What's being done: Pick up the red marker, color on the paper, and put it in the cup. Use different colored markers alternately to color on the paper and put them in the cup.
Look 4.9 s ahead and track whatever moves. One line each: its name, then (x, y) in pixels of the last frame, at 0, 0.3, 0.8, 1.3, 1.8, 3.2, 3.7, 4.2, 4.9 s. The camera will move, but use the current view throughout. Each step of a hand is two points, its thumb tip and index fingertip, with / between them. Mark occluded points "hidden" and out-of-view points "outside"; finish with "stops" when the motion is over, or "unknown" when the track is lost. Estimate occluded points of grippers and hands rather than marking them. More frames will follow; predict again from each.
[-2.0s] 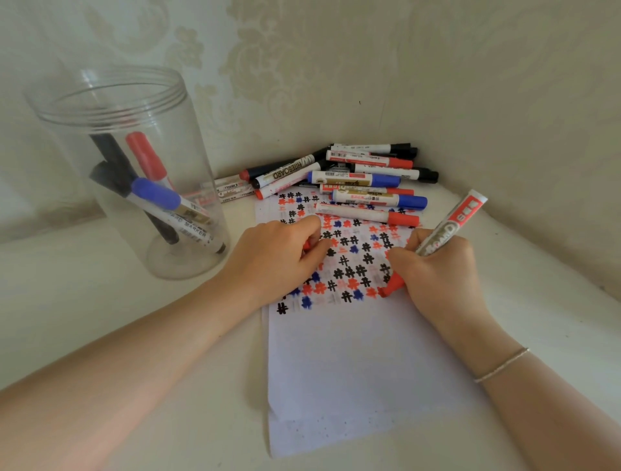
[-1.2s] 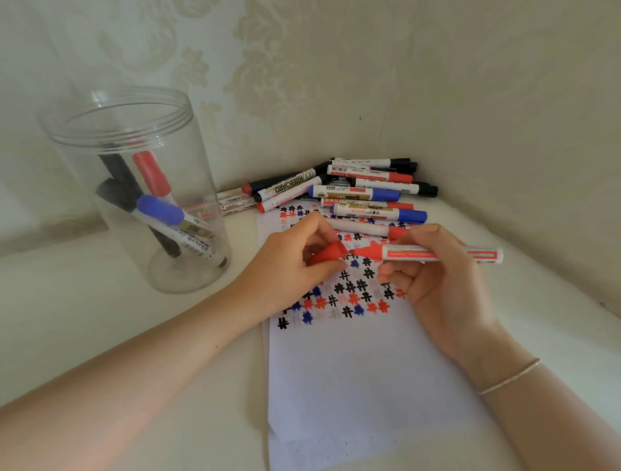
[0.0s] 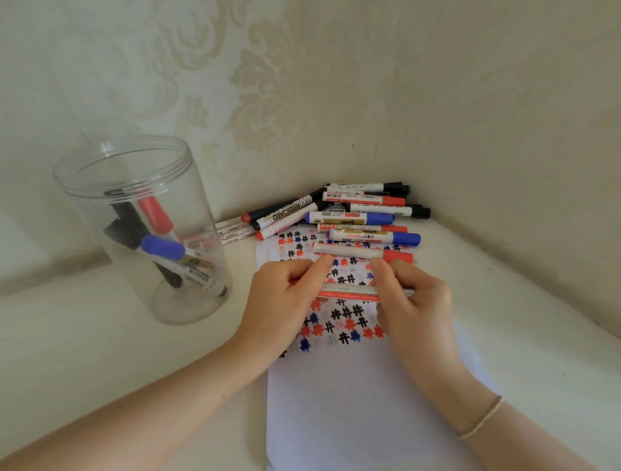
red marker with red-striped label: (347, 292) (340, 188) (44, 22) (166, 209) (181, 241) stops
red-printed marker with black cap: (290, 219) (290, 219) (290, 219) (259, 220) (303, 134) (451, 282) (436, 281) stops
left hand: (331, 253)/(330, 298) (334, 150)/(308, 144) outside (162, 177)/(179, 187) (315, 183)/(296, 161) (347, 271)/(327, 273) (349, 275)/(328, 279) (348, 275)/(325, 281) (349, 280)/(322, 281)
right hand: (377, 260)/(388, 301) (376, 182)/(392, 203) (277, 220)/(264, 206) (277, 220)/(263, 208) (315, 134)/(322, 126) (387, 274)/(405, 290) (397, 288)/(411, 299) stops

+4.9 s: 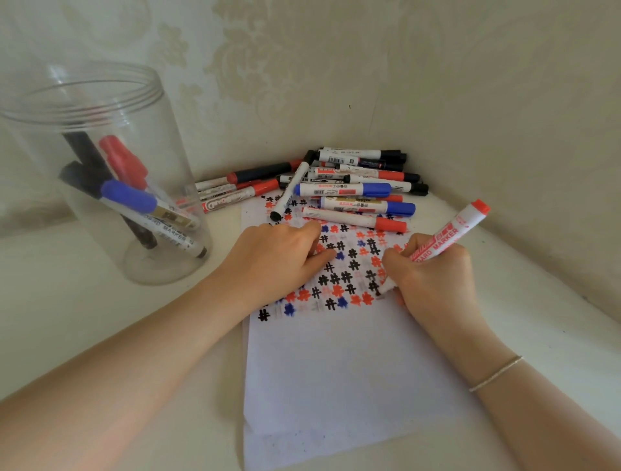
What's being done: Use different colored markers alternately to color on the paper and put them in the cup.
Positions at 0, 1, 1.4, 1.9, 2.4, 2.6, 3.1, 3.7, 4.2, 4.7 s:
red-printed marker with black cap: (435, 246) (449, 240) (426, 245) (414, 256) (391, 242) (367, 247) (357, 228) outside (154, 156) (175, 187)
black marker with white barrel: (293, 185) (293, 185) (293, 185) (293, 185) (293, 185) (293, 185) (293, 185) (280, 205) (244, 102) (307, 96)
left hand: (339, 246)/(310, 247) (334, 234)/(348, 219) (361, 269)/(358, 229) (367, 280)/(368, 247) (365, 234)/(368, 238) (347, 218)/(346, 237) (354, 191)/(330, 211) outside (135, 123)/(148, 114) (228, 2)/(240, 9)
right hand: (388, 255)/(401, 271) (424, 213)/(413, 219) (400, 222)/(421, 240) (391, 240)/(410, 250) (411, 216)/(416, 222) (388, 221)/(384, 246) (378, 201)/(379, 246) (281, 176)/(266, 167) (234, 100)/(241, 97) (287, 80)/(309, 83)

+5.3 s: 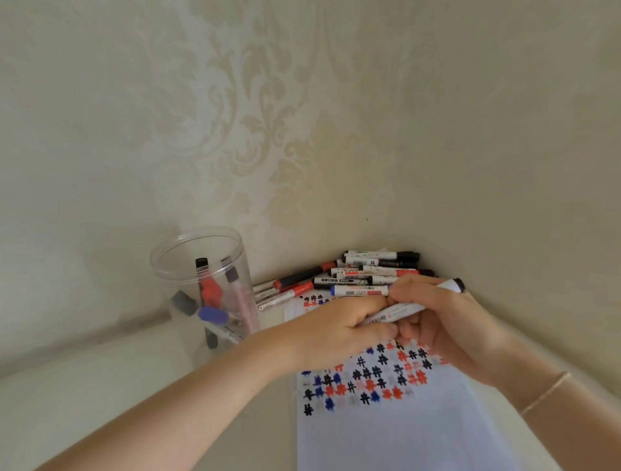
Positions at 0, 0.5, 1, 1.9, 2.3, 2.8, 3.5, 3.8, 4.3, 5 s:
black marker with white barrel: (408, 307) (443, 347) (488, 335) (464, 340) (465, 340) (463, 340) (482, 342) (489, 347) (459, 346) (431, 334)
left hand: (396, 326)/(405, 325) (431, 365)/(449, 372) (391, 355)/(393, 352) (407, 411)/(413, 355) (408, 411)/(412, 355) (406, 411)/(411, 355) (404, 404)/(407, 345) (379, 348)/(392, 307) (400, 375)/(392, 350) (394, 327)/(405, 345)
right hand: (386, 293)/(388, 310) (425, 333)/(419, 349) (420, 343)/(443, 343) (418, 350)/(431, 363) (420, 353)/(429, 361) (419, 353)/(431, 366) (418, 331)/(439, 350) (450, 325)/(441, 330) (430, 327)/(435, 344) (450, 308)/(429, 333)

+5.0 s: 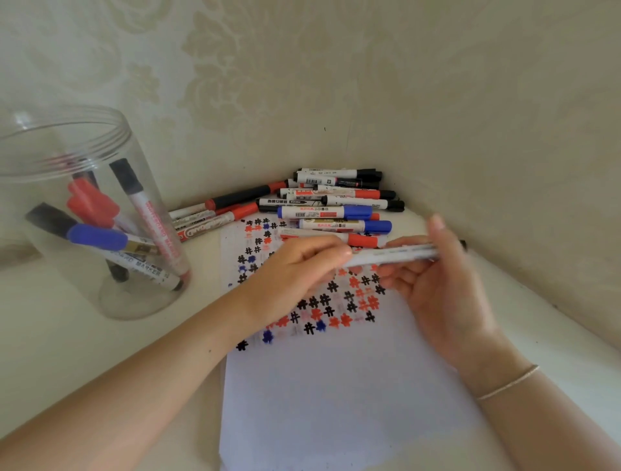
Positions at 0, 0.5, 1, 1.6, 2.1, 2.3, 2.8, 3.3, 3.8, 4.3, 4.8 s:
black marker with white barrel: (390, 255) (355, 273) (326, 203) outside (109, 163) (119, 202) (100, 211) stops
red marker with white barrel: (190, 210) (190, 210) (190, 210) (190, 210) (190, 210) (219, 185) (320, 183) (341, 199) (421, 193) (442, 267) (428, 268)
left hand: (347, 250)/(359, 269) (322, 249)/(313, 290) (320, 174)/(308, 166) outside (115, 120)/(102, 122) (120, 108)/(102, 156) (303, 209)/(285, 206) (322, 223)/(336, 227) (344, 242)/(330, 232) (370, 295)/(334, 292) (369, 296)/(333, 290)
right hand: (415, 224)/(388, 254) (387, 244)/(413, 279) (364, 210)/(353, 216) (233, 214)/(218, 210) (232, 210)/(207, 199) (237, 186)/(223, 177) (292, 191)/(309, 188) (303, 198)/(306, 216) (380, 181)/(379, 202) (388, 262)/(409, 279) (392, 275)/(397, 280)

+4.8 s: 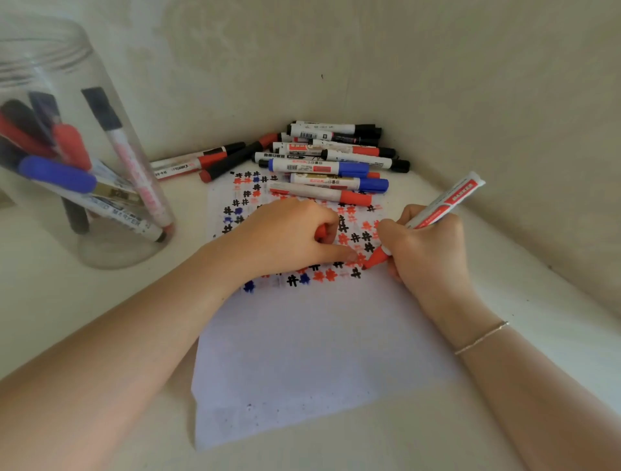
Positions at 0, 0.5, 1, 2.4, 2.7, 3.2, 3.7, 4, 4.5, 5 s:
red marker with white barrel: (424, 220) (427, 218) (422, 222) (404, 221) (389, 212) (352, 189) hidden outside (76, 114) (79, 132)
blue marker with gold label: (319, 167) (319, 167) (319, 167) (319, 167) (319, 167) (319, 167) (319, 167) (319, 156) (210, 64) (262, 65)
left hand: (361, 252)/(325, 246) (360, 252)/(324, 247) (361, 251)/(324, 246) (352, 231)/(357, 228) (368, 221)/(380, 216) (328, 158)/(325, 204) unknown
right hand: (386, 231)/(391, 236) (388, 230)/(396, 237) (384, 230)/(390, 238) (394, 202)/(400, 221) (440, 171)/(431, 207) (385, 159)/(380, 194) (222, 45)/(233, 62) (289, 159)/(280, 148) (217, 91)/(209, 68) (287, 51)/(274, 51)

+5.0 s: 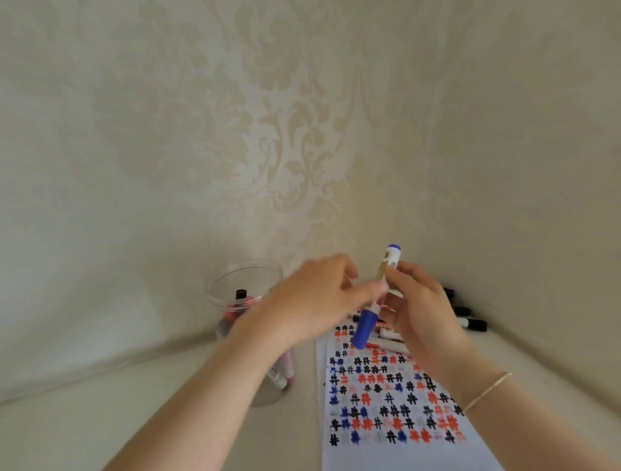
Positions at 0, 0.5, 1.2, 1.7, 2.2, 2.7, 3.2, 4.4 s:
blue marker with gold label: (376, 296) (427, 333) (496, 337) (519, 391) (512, 389) (515, 388) (514, 388) (487, 385)
left hand: (389, 283)/(368, 282) (425, 344)/(433, 362) (416, 355)/(407, 360) (459, 411)/(427, 402) (458, 410)/(425, 400) (459, 411)/(425, 400) (458, 412)/(426, 401) (452, 400)/(467, 363)
right hand: (383, 270)/(374, 267) (394, 319)/(421, 328) (460, 320)/(458, 330) (479, 394)/(492, 408) (478, 395)/(495, 411) (480, 397)/(497, 411) (477, 396)/(492, 410) (478, 366)/(491, 379)

